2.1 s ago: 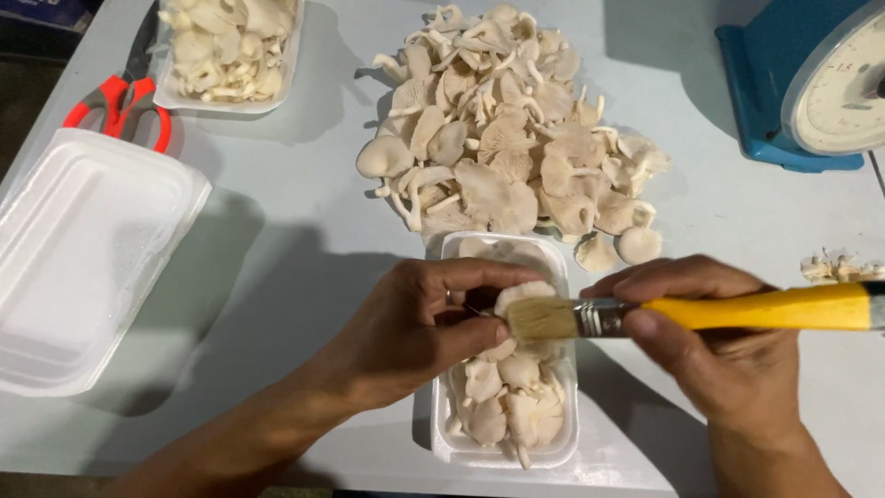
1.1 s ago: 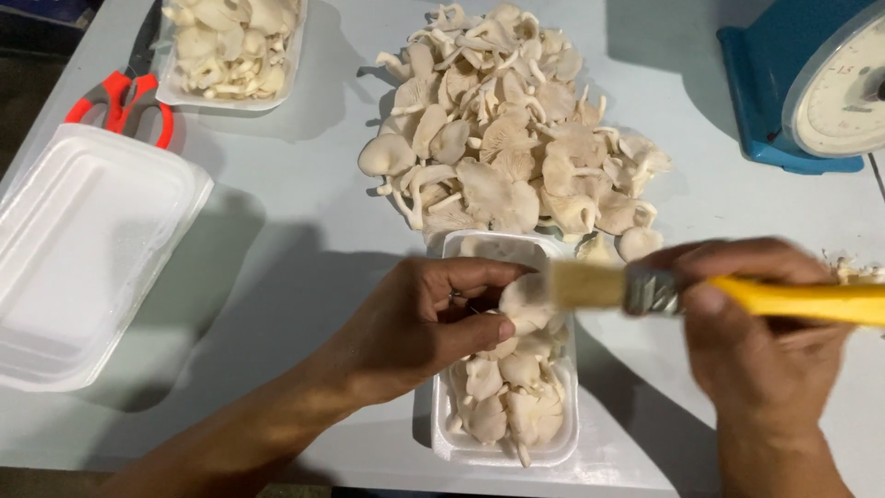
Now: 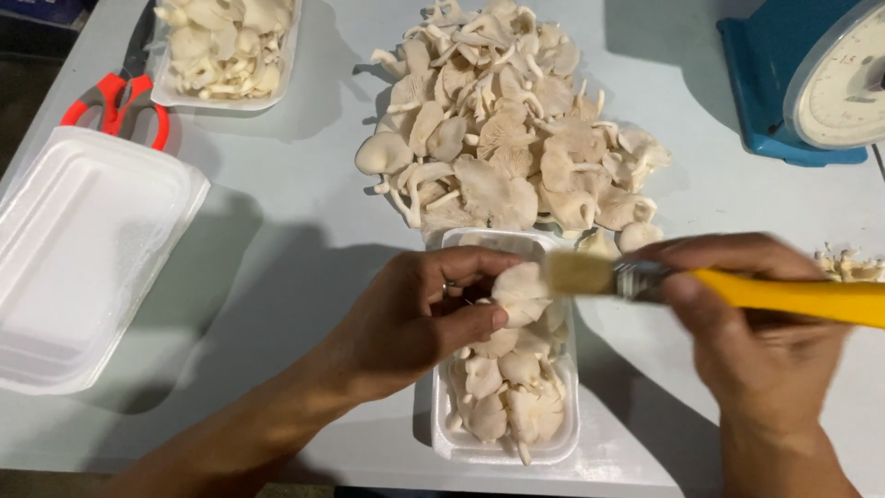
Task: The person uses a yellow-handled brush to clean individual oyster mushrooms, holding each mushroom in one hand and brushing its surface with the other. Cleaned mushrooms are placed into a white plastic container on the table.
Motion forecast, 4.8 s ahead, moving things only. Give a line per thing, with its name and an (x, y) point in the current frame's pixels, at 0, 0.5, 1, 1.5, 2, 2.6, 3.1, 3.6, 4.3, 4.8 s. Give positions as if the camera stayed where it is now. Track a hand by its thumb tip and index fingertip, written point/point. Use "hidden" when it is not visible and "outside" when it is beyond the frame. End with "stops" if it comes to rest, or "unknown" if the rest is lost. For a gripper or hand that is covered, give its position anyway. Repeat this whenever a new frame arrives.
yellow-handled brush: (761, 293) (765, 314) (742, 352) (720, 359) (804, 311) (803, 308) (836, 291) (823, 222) (735, 196) (738, 197)
broad oyster mushroom: (521, 292) (514, 286) (508, 278) (510, 280) (518, 341) (519, 384) (514, 368) (497, 369) stops
left hand: (504, 318)/(535, 277) (501, 319)/(535, 264) (492, 304)/(524, 267) (497, 302)/(515, 268) (511, 349)/(507, 340) (523, 391)/(520, 378) (518, 378)/(523, 338) (518, 347)/(519, 354) (545, 248)/(548, 245) (621, 220)/(616, 228)
right hand: (671, 279)/(674, 256) (677, 291)/(681, 277) (656, 341)/(655, 321) (627, 347)/(627, 327) (726, 297)/(727, 282) (720, 291)/(725, 279) (760, 264)/(761, 253) (749, 207)/(758, 204) (671, 219)/(668, 223) (678, 225)/(670, 225)

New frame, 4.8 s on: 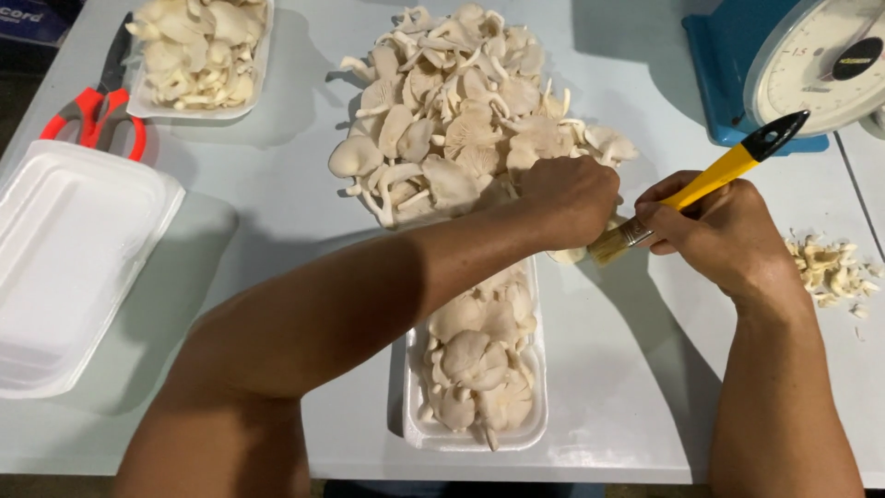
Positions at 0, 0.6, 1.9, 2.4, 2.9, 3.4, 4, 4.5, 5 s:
yellow-handled brush: (701, 185) (727, 178) (646, 259) (647, 290) (703, 271) (698, 275) (645, 309) (647, 295) (680, 278)
small oyster mushroom: (567, 255) (567, 255) (467, 251) (448, 276) (455, 278) (457, 282) (459, 288) (458, 298) (463, 297)
left hand: (597, 212)/(593, 220) (613, 207)/(585, 205) (453, 278)/(460, 251) (442, 300)/(483, 256) (443, 299)/(479, 251) (442, 302)/(485, 255) (438, 314)/(498, 267) (436, 321)/(495, 268) (441, 317)/(481, 268)
right hand: (647, 214)/(640, 214) (666, 198)/(660, 202) (584, 268)/(571, 237) (563, 296)/(556, 262) (631, 266)/(625, 241) (626, 268)/(626, 243) (557, 312)/(553, 285) (571, 302)/(562, 276) (609, 273)/(600, 251)

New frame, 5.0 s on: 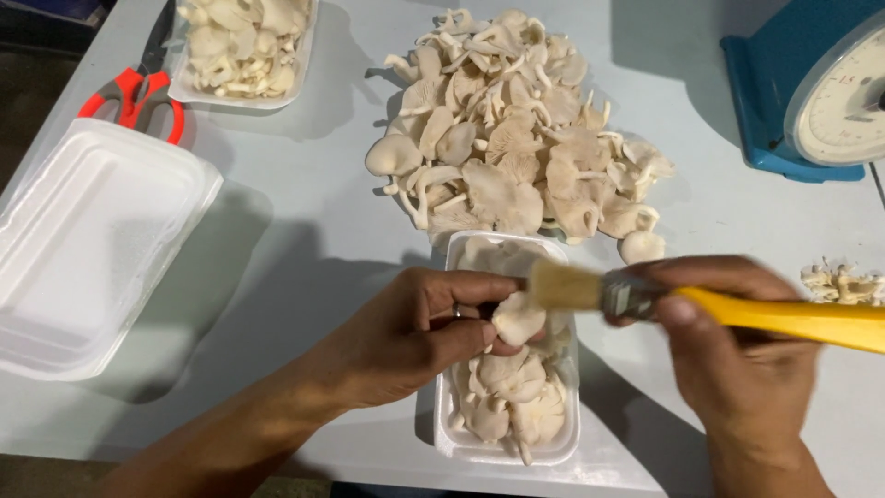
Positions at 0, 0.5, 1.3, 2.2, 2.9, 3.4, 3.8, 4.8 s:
yellow-handled brush: (744, 313) (758, 330) (753, 293) (730, 302) (724, 298) (720, 303) (737, 307) (741, 309)
small oyster mushroom: (517, 318) (518, 316) (548, 265) (543, 283) (541, 275) (543, 272) (544, 276) (547, 293)
left hand: (488, 336)/(524, 286) (487, 338)/(544, 291) (520, 285)/(582, 247) (525, 296)/(574, 269) (530, 287)/(572, 260) (532, 287)/(575, 254) (534, 288)/(575, 257) (536, 297)/(586, 287)
right hand: (665, 302)/(654, 278) (678, 308)/(675, 289) (665, 276)/(660, 257) (654, 293)/(655, 274) (664, 299)/(656, 270) (640, 295)/(634, 269) (662, 295)/(660, 274) (658, 296)/(651, 274)

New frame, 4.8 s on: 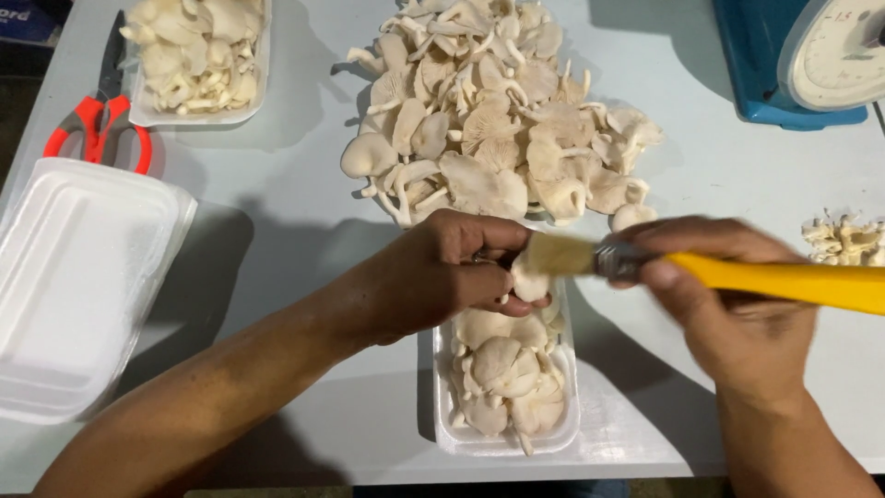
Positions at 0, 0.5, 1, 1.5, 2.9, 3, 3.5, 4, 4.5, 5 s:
yellow-handled brush: (736, 275) (760, 269) (750, 269) (717, 273) (752, 329) (763, 326) (741, 332) (720, 335) (824, 281) (797, 254)
small oyster mushroom: (530, 277) (536, 278) (533, 278) (537, 275) (535, 263) (538, 264) (534, 263) (538, 260) (558, 288) (560, 311)
left hand: (517, 283)/(571, 265) (521, 289)/(571, 270) (520, 288)/(572, 261) (512, 288)/(564, 263) (508, 282)/(554, 241) (520, 285)/(572, 256) (523, 288)/(572, 254) (512, 283)/(564, 243) (559, 290)/(570, 284) (555, 300)/(565, 289)
right hand: (648, 269)/(639, 246) (678, 255)/(671, 227) (674, 263)/(666, 240) (639, 269)/(632, 252) (672, 299)/(666, 284) (685, 298)/(689, 282) (659, 310)/(664, 301) (634, 305)/(631, 299) (751, 251)/(745, 250) (719, 223)/(719, 219)

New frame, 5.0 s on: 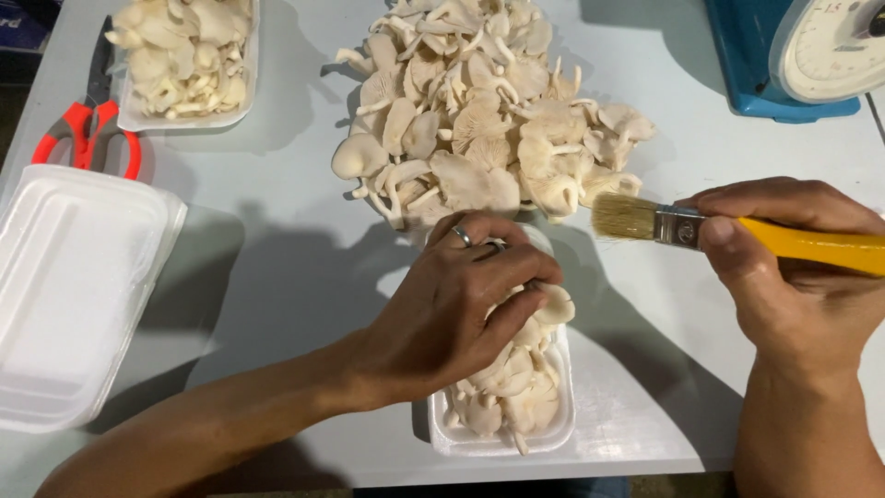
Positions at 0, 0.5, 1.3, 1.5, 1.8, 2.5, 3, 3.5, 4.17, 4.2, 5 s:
small oyster mushroom: (552, 304) (538, 315) (575, 352) (569, 354) (565, 351) (559, 351) hidden hidden hidden hidden hidden
left hand: (547, 294)/(557, 282) (535, 301)/(545, 300) (564, 335)/(580, 328) (557, 326)/(588, 330) (538, 325)/(584, 325) (542, 335)/(570, 324) (554, 347)/(566, 351) (580, 401)/(549, 352) (552, 367)/(582, 341) (552, 367)/(581, 340) (548, 367)/(553, 330)
right hand: (708, 213)/(708, 210) (707, 214)/(707, 212) (706, 215)/(709, 209) (700, 216)/(703, 208) (696, 218)/(700, 215) (691, 218)/(695, 212) stops

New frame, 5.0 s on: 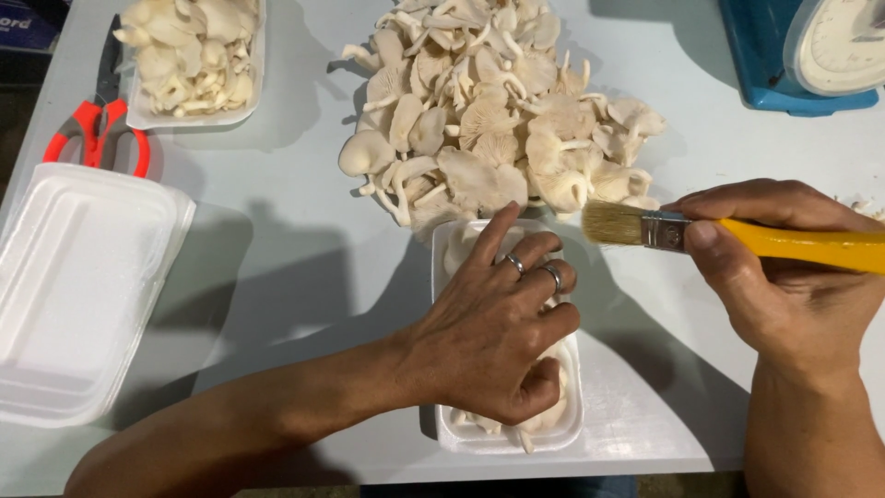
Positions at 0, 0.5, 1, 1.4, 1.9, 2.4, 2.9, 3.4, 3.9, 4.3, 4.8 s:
yellow-handled brush: (777, 242) (810, 224) (752, 199) (670, 256) (666, 255) (662, 249) (741, 210) (845, 155) (804, 171) (810, 166) (810, 161)
fan-shaped oyster mushroom: (487, 127) (487, 127) (487, 127) (487, 127) (499, 120) (510, 113) (522, 106) (498, 152) (475, 167) (479, 130) hidden
left hand: (548, 361)/(554, 325) (559, 335)/(582, 295) (456, 153)/(465, 158) (459, 88)/(474, 89) (544, 158)/(511, 126) (539, 140)/(538, 137) (546, 81)/(547, 88) (479, 170)/(494, 110) (447, 181)/(481, 135) (446, 157)/(468, 160) (495, 100)/(512, 140)
right hand: (691, 214)/(694, 208) (734, 194)/(732, 185) (652, 195)/(651, 183) (599, 254)/(582, 239) (606, 258)/(588, 230) (610, 250)/(594, 217) (648, 215)/(641, 188) (776, 117)/(770, 113) (730, 144)/(726, 126) (736, 133)/(734, 123) (739, 127)/(733, 125)

